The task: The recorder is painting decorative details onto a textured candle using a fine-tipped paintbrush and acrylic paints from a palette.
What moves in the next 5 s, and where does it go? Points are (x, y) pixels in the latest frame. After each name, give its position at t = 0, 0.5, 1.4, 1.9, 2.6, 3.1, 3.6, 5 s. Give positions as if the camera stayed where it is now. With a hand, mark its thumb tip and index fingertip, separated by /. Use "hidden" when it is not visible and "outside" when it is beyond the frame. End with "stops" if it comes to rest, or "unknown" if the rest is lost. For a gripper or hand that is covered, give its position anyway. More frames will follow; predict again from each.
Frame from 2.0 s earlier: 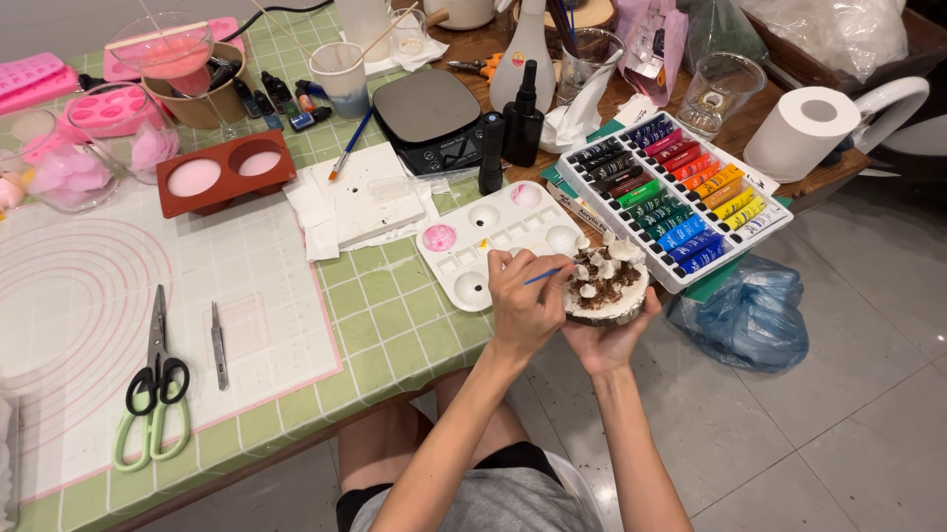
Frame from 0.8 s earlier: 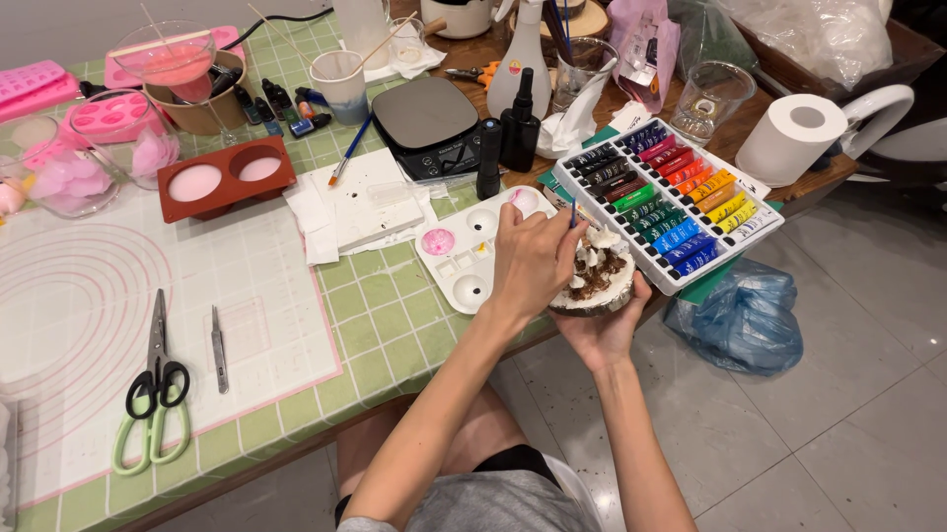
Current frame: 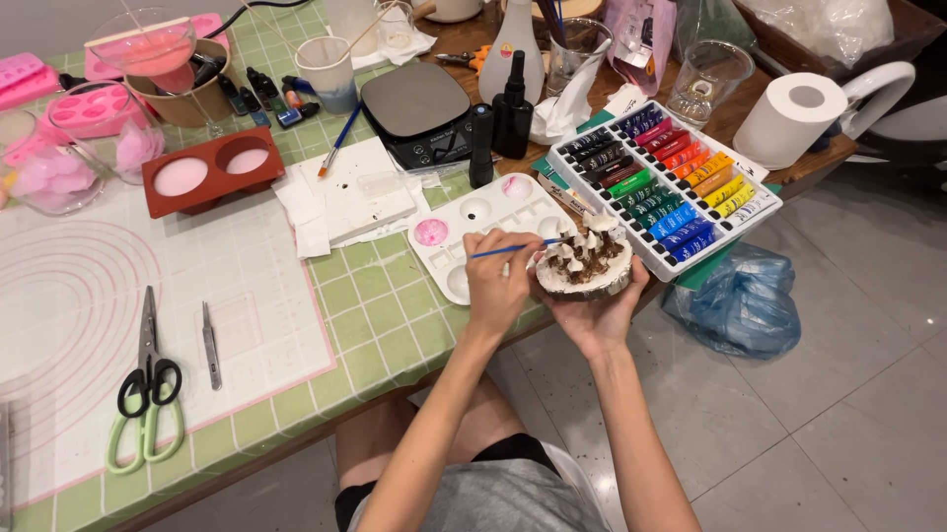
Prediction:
round white and brown mushroom candle: (584, 260) (584, 262) (583, 264) (585, 264) (581, 268) (576, 271) (578, 271) (605, 265)
fine-tipped blue paintbrush: (521, 247) (506, 254) (505, 267) (510, 276) (518, 272) (518, 275) (502, 286) (480, 245)
left hand: (535, 246)/(543, 251) (519, 250)/(526, 250) (513, 258)/(524, 255) (518, 267)/(528, 262) (533, 258)/(533, 256) (532, 260)/(534, 260) (520, 271)/(523, 268) (491, 243)/(495, 248)
right hand: (640, 257)/(579, 228) (640, 256)/(576, 229) (637, 260)/(575, 235) (638, 262)/(580, 236) (629, 266)/(583, 239) (616, 273)/(573, 245) (627, 269)/(577, 237) (637, 280)/(600, 238)

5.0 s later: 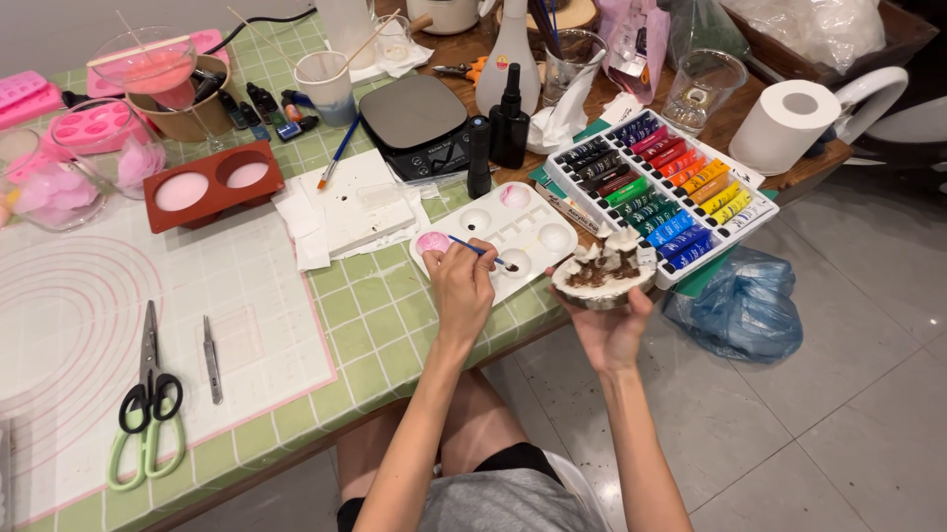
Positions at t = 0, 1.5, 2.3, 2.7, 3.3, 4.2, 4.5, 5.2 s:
fine-tipped blue paintbrush: (479, 253) (579, 319) (581, 312) (588, 316) (594, 312) (580, 295) (580, 291) (548, 284)
left hand: (490, 250)/(494, 256) (583, 313)/(592, 299) (581, 308)/(595, 296) (591, 304)/(600, 292) (597, 309)/(602, 294) (582, 289)/(591, 288) (582, 292)/(591, 285) (559, 290)/(575, 286)
right hand: (636, 286)/(599, 244) (623, 297)/(593, 302) (623, 295)/(589, 278) (623, 293)/(588, 270) (623, 293)/(585, 262) (619, 299)/(593, 270) (616, 305)/(589, 269) (603, 314)/(588, 263)

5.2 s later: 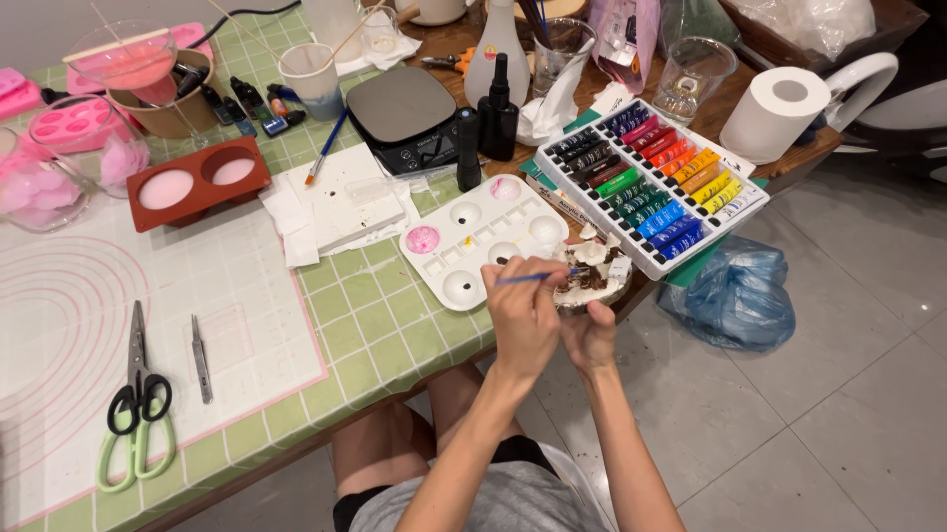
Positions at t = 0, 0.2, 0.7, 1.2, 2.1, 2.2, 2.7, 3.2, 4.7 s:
round white and brown mushroom candle: (592, 273) (581, 276) (575, 275) (570, 276) (578, 277) (583, 276) (589, 281) (579, 282) (573, 273)
fine-tipped blue paintbrush: (537, 276) (525, 294) (508, 291) (506, 288) (486, 288) (482, 292) (481, 332) (534, 328) (555, 336)
left hand: (547, 282)/(564, 278) (539, 289)/(552, 289) (528, 278)/(540, 283) (529, 280)/(540, 286) (510, 282)/(522, 286) (504, 283)/(515, 284) (496, 312)/(509, 313) (556, 311)/(560, 315) (555, 328)/(566, 307)
right hand: (592, 304)/(577, 254) (582, 310)/(578, 259) (574, 312)/(571, 261) (565, 315)/(567, 264) (567, 317)/(571, 259) (572, 311)/(569, 259) (558, 318)/(580, 257) (547, 325)/(558, 278) (534, 309)/(607, 245)

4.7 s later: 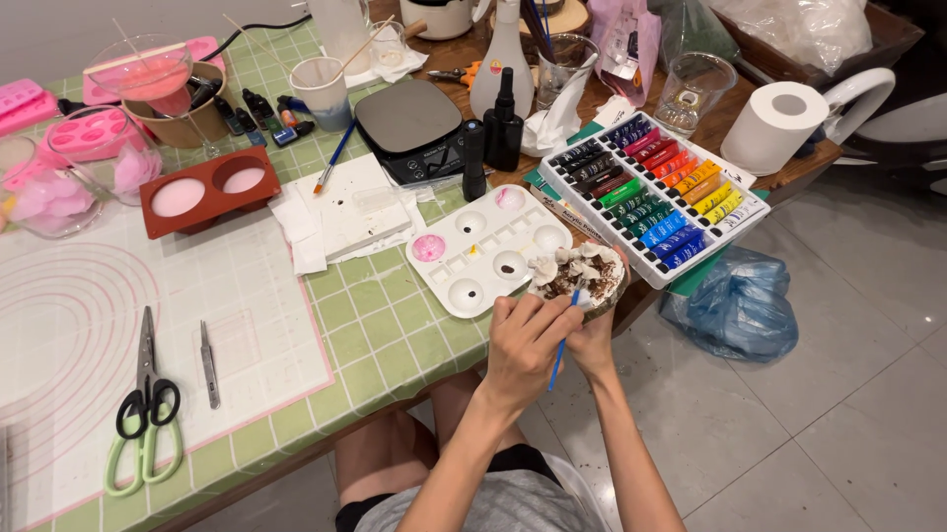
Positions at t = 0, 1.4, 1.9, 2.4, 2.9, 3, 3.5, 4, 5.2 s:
round white and brown mushroom candle: (582, 276) (583, 256) (587, 262) (585, 261) (585, 261) (583, 260) (583, 265) (582, 269) (587, 263)
fine-tipped blue paintbrush: (564, 337) (470, 327) (534, 318) (547, 296) (541, 313) (557, 323) (532, 327) (468, 243) (471, 198)
left hand: (564, 330)/(575, 309) (490, 305)/(499, 310) (555, 308)/(559, 309) (562, 291)/(565, 290) (558, 299)/(558, 302) (563, 316)/(571, 307) (536, 327)/(550, 319) (459, 238)/(470, 243) (477, 191)/(486, 208)
right hand: (543, 312)/(616, 250) (636, 273)/(574, 227) (637, 277)/(578, 227) (628, 280)/(573, 229) (629, 281)/(575, 231) (630, 281)/(570, 232) (640, 276)/(574, 226) (641, 265)/(573, 222) (615, 239)/(538, 238)

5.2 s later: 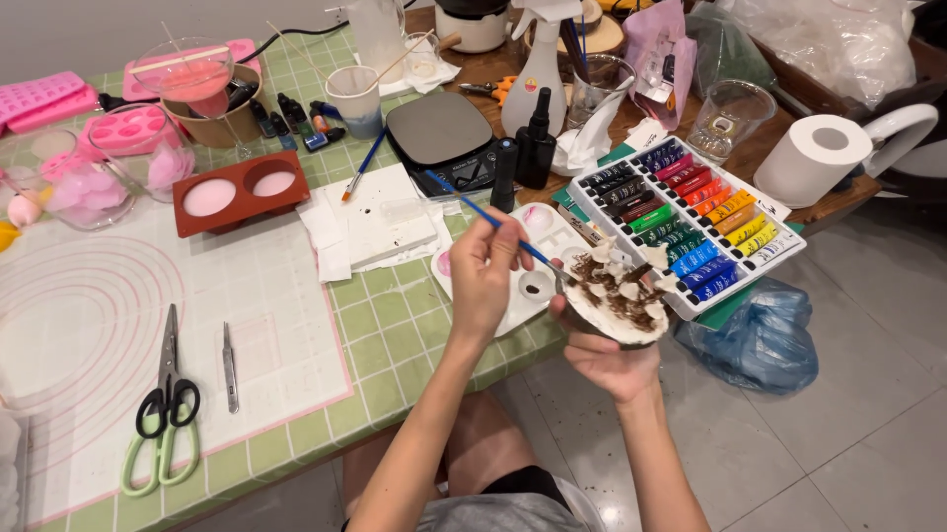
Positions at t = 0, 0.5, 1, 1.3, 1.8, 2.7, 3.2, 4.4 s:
round white and brown mushroom candle: (616, 297) (612, 309) (611, 314) (603, 316) (600, 314) (598, 309) (655, 329) (631, 335)
fine-tipped blue paintbrush: (500, 226) (478, 214) (490, 228) (493, 231) (487, 236) (478, 267) (514, 263) (512, 246)
left hand: (508, 219)/(515, 237) (489, 205)/(499, 227) (492, 218)/(506, 237) (495, 220)/(509, 239) (494, 226)/(507, 245) (470, 255)/(488, 263) (507, 254)/(526, 265) (513, 233)/(529, 253)
right hand: (645, 274)/(566, 268) (638, 276)/(553, 289) (633, 283)/(544, 297) (633, 281)/(542, 298) (628, 282)/(549, 296) (626, 289)/(556, 291) (649, 308)/(592, 302) (631, 310)/(567, 311)

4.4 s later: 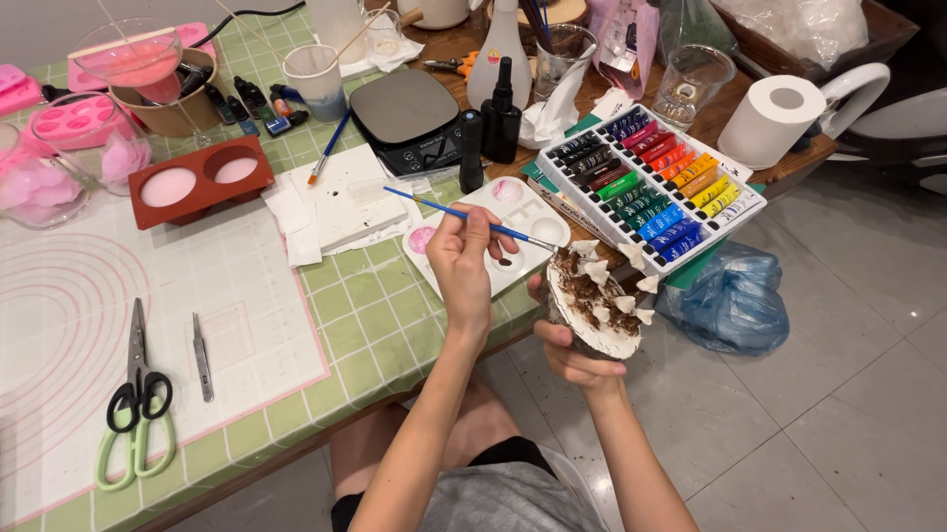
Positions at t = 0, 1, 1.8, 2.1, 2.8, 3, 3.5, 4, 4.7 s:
round white and brown mushroom candle: (596, 301) (600, 254) (616, 268) (624, 259) (586, 243) (593, 254) (603, 259) (598, 258) (589, 249)
fine-tipped blue paintbrush: (475, 220) (411, 266) (439, 339) (484, 337) (479, 293) (468, 293) (513, 315) (530, 296) (499, 240)
left hand: (475, 207)/(493, 226) (408, 260)/(424, 260) (456, 323)/(460, 312) (492, 332)/(501, 322) (484, 285)/(486, 279) (488, 283)/(490, 280) (531, 300)/(538, 302) (543, 284)/(553, 290) (516, 239)/(523, 242)
right hand: (596, 278)/(533, 282) (654, 255)/(596, 211) (664, 265)/(606, 229) (671, 254)/(612, 221) (636, 236)/(571, 208) (646, 249)/(580, 217) (664, 251)/(593, 215) (653, 256)/(591, 220) (641, 244)/(582, 215)

